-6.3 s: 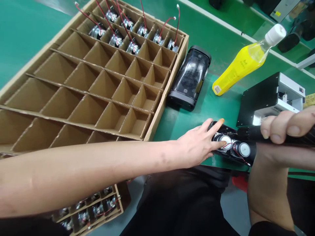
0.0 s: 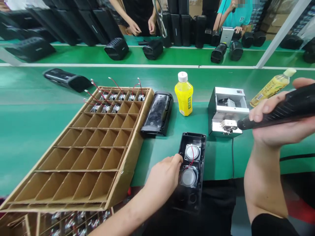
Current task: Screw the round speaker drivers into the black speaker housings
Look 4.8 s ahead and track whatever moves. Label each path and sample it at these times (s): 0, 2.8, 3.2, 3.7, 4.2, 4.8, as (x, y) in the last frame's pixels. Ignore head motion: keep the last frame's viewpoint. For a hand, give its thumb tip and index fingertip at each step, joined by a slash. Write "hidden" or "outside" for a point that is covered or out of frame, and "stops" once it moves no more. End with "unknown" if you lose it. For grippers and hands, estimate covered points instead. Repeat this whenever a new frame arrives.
black electric screwdriver: (285, 109) (226, 113) (224, 108) (215, 113) (215, 109) (222, 105)
black speaker housing with two round drivers: (190, 172) (187, 158) (188, 158) (186, 159) stops
left hand: (174, 163)/(179, 166) (196, 173)/(197, 148) (196, 172)/(197, 148) (195, 172)/(197, 149) (192, 171)/(196, 149) (193, 171)/(196, 148)
right hand: outside/(285, 83) (241, 107)/(217, 103) (240, 111)/(209, 106) (216, 120)/(196, 121) (225, 118)/(198, 121) (226, 114)/(199, 107)

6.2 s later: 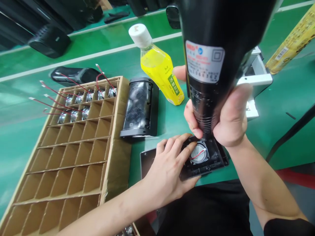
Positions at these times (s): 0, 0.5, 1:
black electric screwdriver: (212, 69) (199, 68) (229, 95)

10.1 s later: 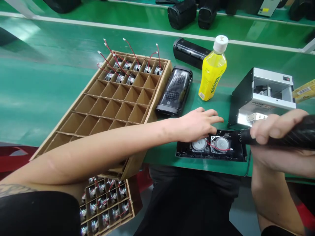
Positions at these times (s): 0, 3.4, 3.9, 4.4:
black electric screwdriver: (288, 134) hidden hidden (255, 123)
left hand: (208, 133)/(210, 134) (207, 168)/(220, 142) (207, 166)/(220, 143) (207, 161)/(220, 142)

